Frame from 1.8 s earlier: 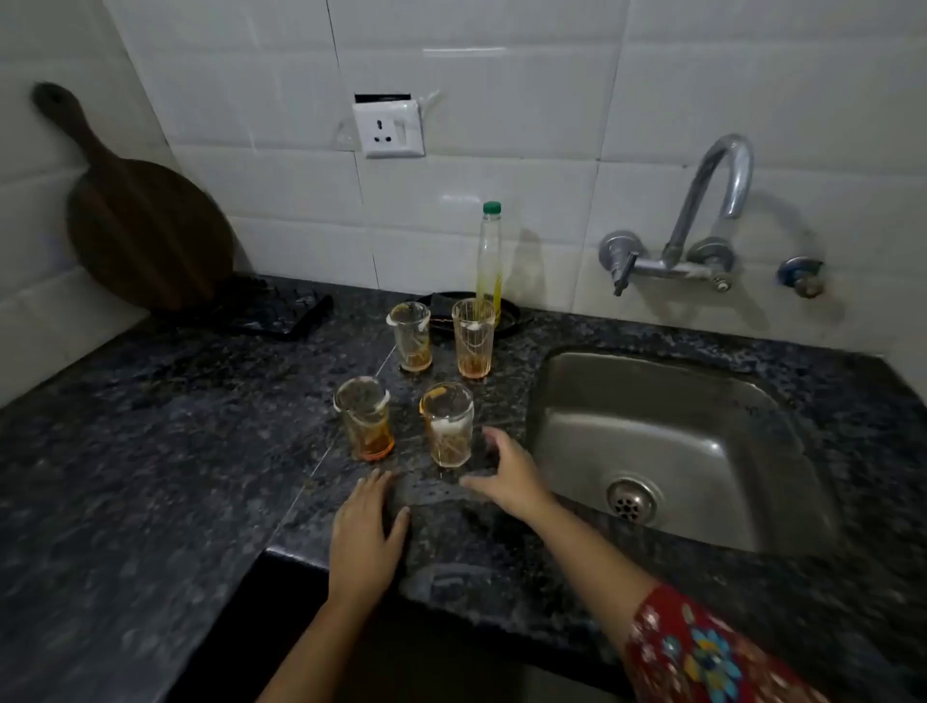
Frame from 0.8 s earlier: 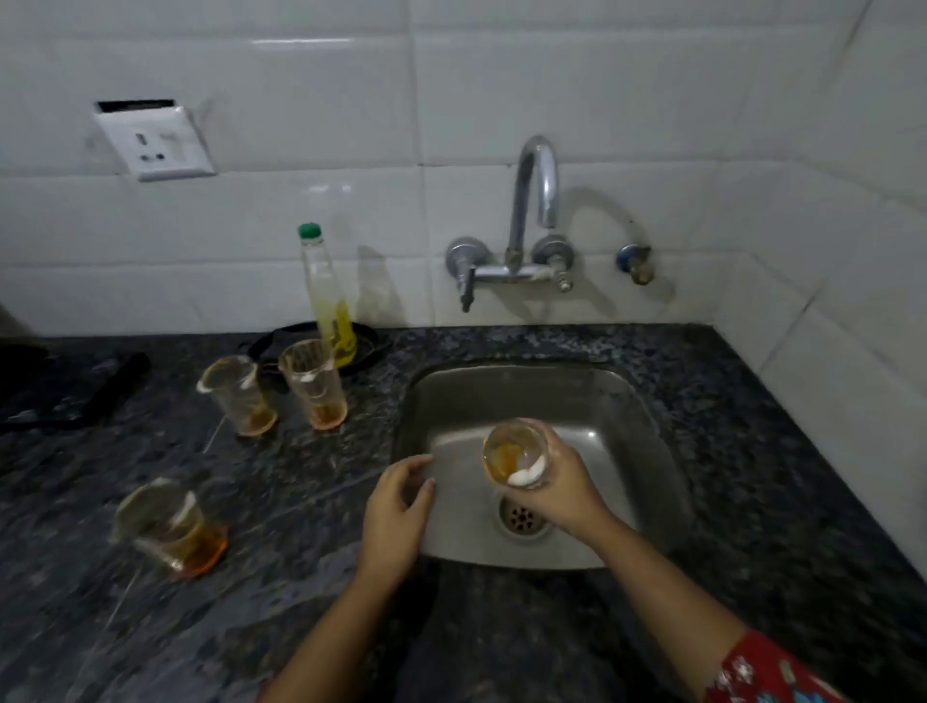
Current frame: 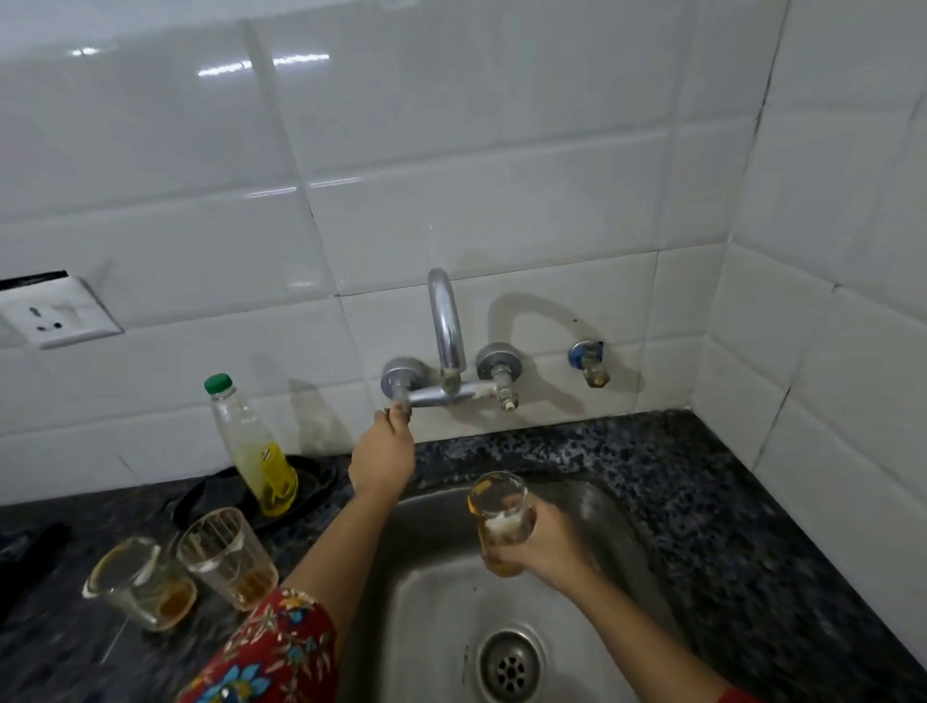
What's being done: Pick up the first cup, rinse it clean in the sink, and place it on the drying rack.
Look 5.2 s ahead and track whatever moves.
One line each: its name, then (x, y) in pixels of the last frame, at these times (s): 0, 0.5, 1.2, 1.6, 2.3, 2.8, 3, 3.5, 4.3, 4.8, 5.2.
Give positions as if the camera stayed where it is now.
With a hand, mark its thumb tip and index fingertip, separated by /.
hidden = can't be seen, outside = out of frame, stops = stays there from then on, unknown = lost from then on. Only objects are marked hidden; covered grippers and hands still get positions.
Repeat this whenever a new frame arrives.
clear drinking glass: (503, 523) (474, 510) (470, 514) (470, 513) (478, 516) (474, 520) (468, 512) (475, 513) (471, 529) (460, 559) (466, 537)
metal tap lever handle: (400, 409) (391, 429) stops
left hand: (392, 401)/(397, 422) (422, 504)/(413, 455) (478, 555)/(475, 500) (493, 534)/(488, 494) (503, 529)/(505, 500) (499, 522)/(496, 502) (495, 543)/(486, 497) (494, 526)/(490, 498) (485, 557)/(477, 498) (424, 569)/(450, 518) (487, 589)/(486, 525)
right hand: (481, 560)/(499, 519) (453, 559)/(467, 502) (508, 525)/(490, 524) (493, 526)/(490, 522) (507, 518)/(503, 518) (500, 541)/(490, 527) (498, 514)/(489, 519) (496, 524)/(482, 513) (473, 567)/(444, 556) (479, 565)/(456, 562) (493, 552)/(490, 553)

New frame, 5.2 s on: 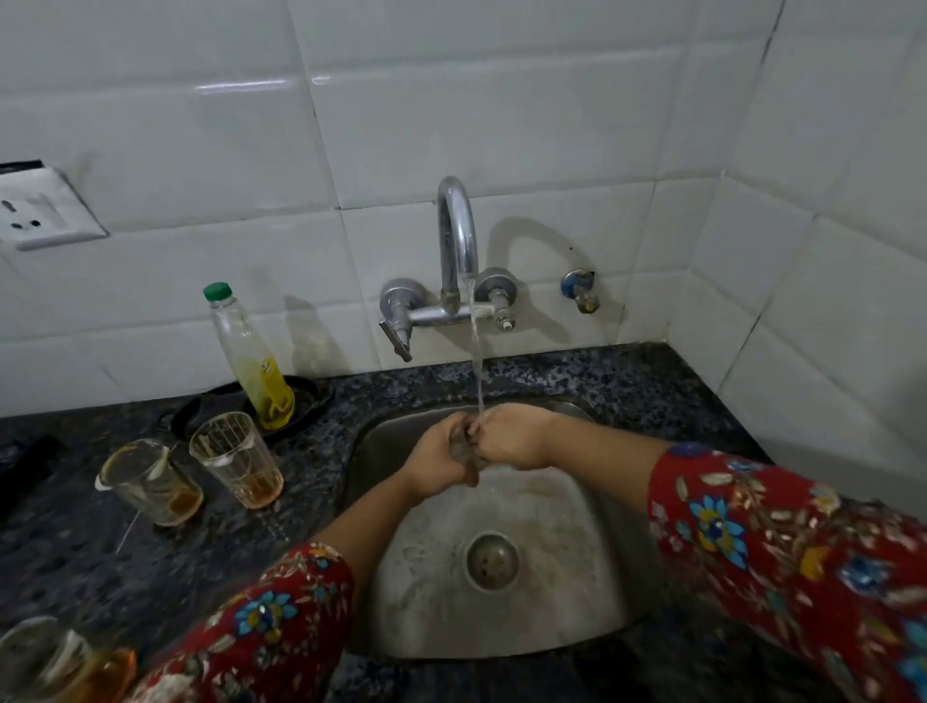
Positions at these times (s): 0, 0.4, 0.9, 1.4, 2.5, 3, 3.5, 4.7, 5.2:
clear drinking glass: (465, 441) (464, 433) (468, 426) (459, 443) (461, 434) (466, 433) (462, 430) (464, 422) (471, 407)
left hand: (485, 481)/(484, 429) (483, 456)/(486, 419) (483, 449)/(480, 409) (446, 460)/(449, 418) (493, 443)/(487, 422) (498, 440)/(481, 423) (498, 435)/(475, 411) (492, 445)/(477, 421) (494, 434)/(474, 380)
right hand: (490, 452)/(486, 454) (492, 439)/(493, 443) (492, 453)/(486, 463) (466, 473)/(439, 451) (465, 381)/(461, 404) (471, 377)/(478, 396) (462, 376)/(465, 403) (460, 367)/(462, 403) (467, 357)/(464, 395)

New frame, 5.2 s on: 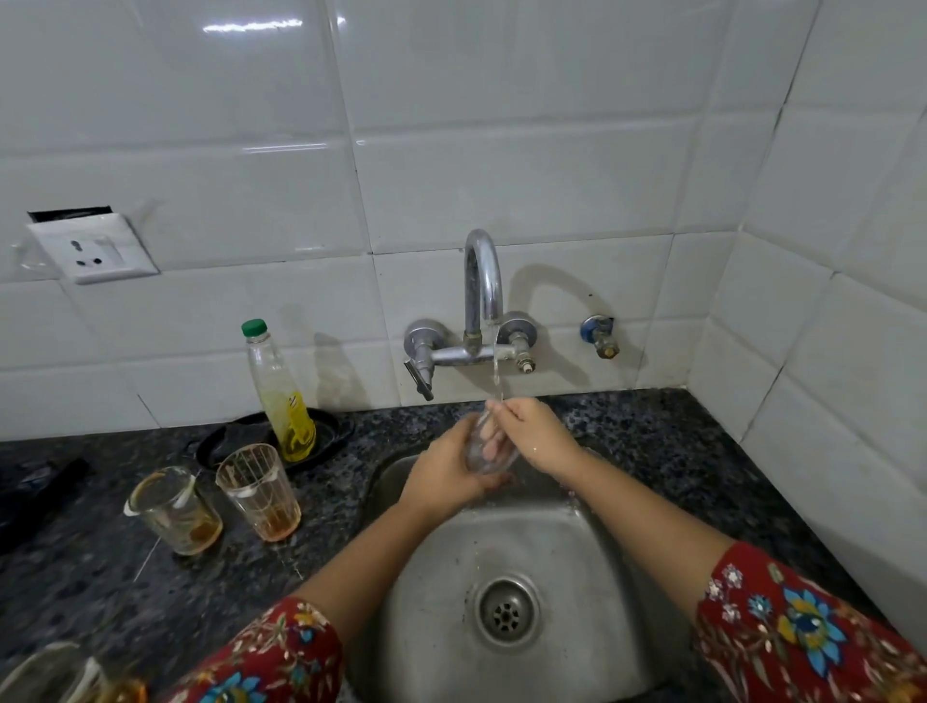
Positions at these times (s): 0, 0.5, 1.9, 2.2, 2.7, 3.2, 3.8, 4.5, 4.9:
clear drinking glass: (491, 449) (484, 498) (494, 442) (506, 461) (511, 471) (504, 465) (482, 462) (511, 487) (503, 486)
left hand: (513, 478)/(494, 423) (505, 460)/(493, 465) (514, 419)/(512, 425) (509, 420)/(515, 421) (533, 428)/(518, 418) (460, 400)/(485, 408) (458, 455)/(502, 494) (529, 438)/(522, 442) (451, 388)/(428, 366)
right hand: (488, 400)/(484, 437) (490, 434)/(471, 444) (487, 491)/(493, 471) (491, 498)/(487, 492) (487, 482)/(494, 450) (488, 500)/(489, 454) (445, 439)/(484, 414) (479, 500)/(495, 475) (477, 511)/(487, 467)

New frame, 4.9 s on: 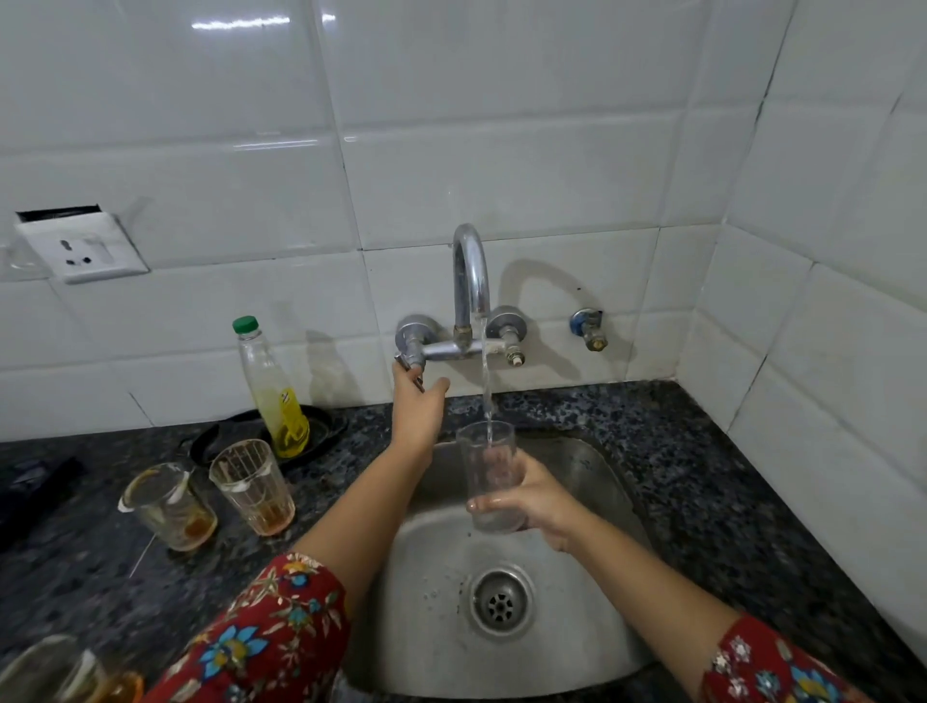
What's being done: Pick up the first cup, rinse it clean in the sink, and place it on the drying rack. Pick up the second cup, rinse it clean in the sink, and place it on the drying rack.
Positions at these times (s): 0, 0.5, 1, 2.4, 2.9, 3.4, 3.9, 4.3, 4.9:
clear drinking glass: (492, 475) (501, 475) (513, 471) (21, 406) outside outside outside stops
clear drinking glass: (67, 674) (67, 674) (67, 674) (67, 674) (67, 674) (67, 674) (67, 674) (67, 674) (69, 695)
left hand: (442, 380)/(419, 360) (441, 402)/(412, 362) (464, 484)/(449, 468) outside outside outside outside outside outside
right hand: (467, 501)/(477, 458) (486, 501)/(502, 464) (501, 485)/(538, 421) (24, 385)/(27, 411) outside outside outside outside outside/(89, 645)

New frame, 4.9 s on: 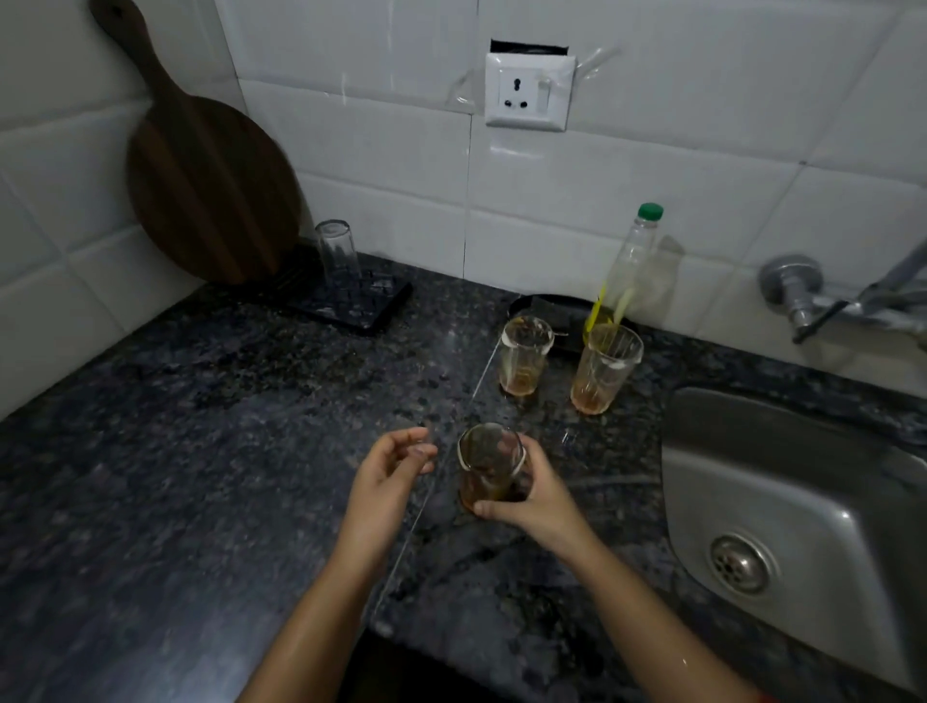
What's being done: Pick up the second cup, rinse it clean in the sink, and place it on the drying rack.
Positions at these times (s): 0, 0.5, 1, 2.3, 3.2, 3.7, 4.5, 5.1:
clear drinking glass: (488, 470) (628, 452) (870, 468) (850, 427) (863, 434) (873, 421) (846, 440) (874, 440)
left hand: (426, 443)/(430, 432) (536, 403)/(545, 394) (829, 325)/(792, 315) (834, 472)/(841, 433) (901, 471)/(914, 439) (926, 449)/(919, 414) (866, 485)/(872, 431) (889, 490)/(886, 452)
right hand: (472, 507)/(495, 440) (590, 475)/(630, 420) (854, 456)/(865, 446) (895, 462)/(863, 432) (907, 448)/(891, 450) (885, 451)/(876, 450) (904, 460)/(884, 464) (887, 421)/(905, 464)

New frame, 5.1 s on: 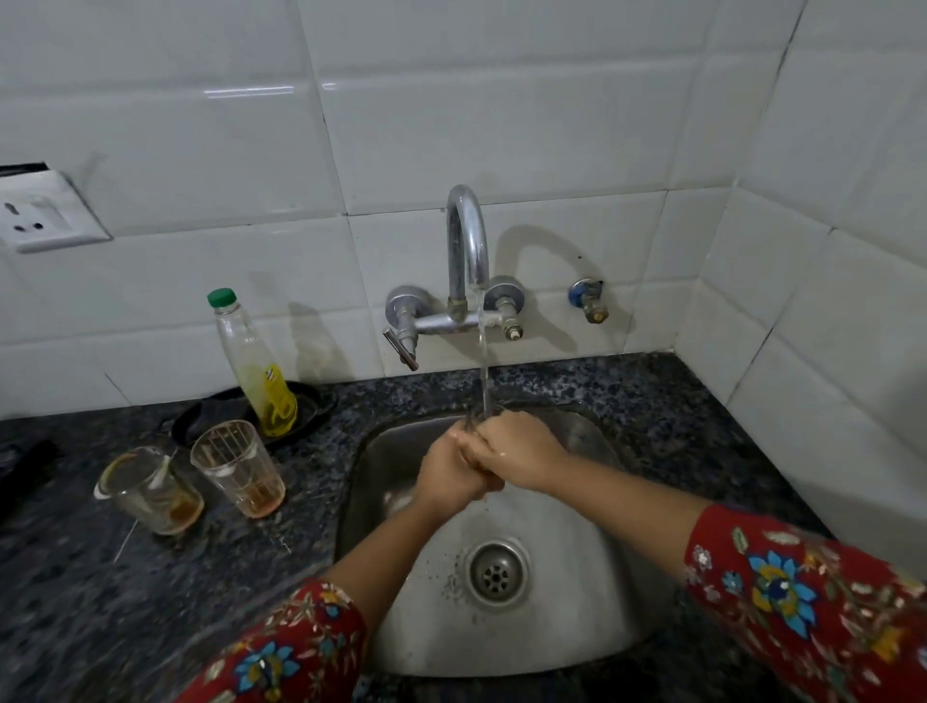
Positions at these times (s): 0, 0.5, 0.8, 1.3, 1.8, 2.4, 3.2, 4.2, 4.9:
clear drinking glass: (472, 442) (460, 547) (464, 499) (475, 452) (473, 477) (478, 459) (475, 446) (469, 511) (476, 514)
left hand: (501, 479)/(494, 444) (420, 565)/(431, 508) (449, 541)/(452, 481) (489, 489)/(493, 453) (497, 489)/(509, 467) (507, 465)/(500, 443) (498, 462)/(488, 440) (501, 512)/(497, 488) (472, 473)/(504, 492)
right hand: (454, 429)/(486, 459) (482, 538)/(472, 543) (488, 515)/(465, 511) (484, 438)/(478, 443) (491, 421)/(492, 452) (475, 397)/(480, 430) (475, 388)/(477, 425) (475, 459)/(475, 482) (489, 478)/(476, 479)

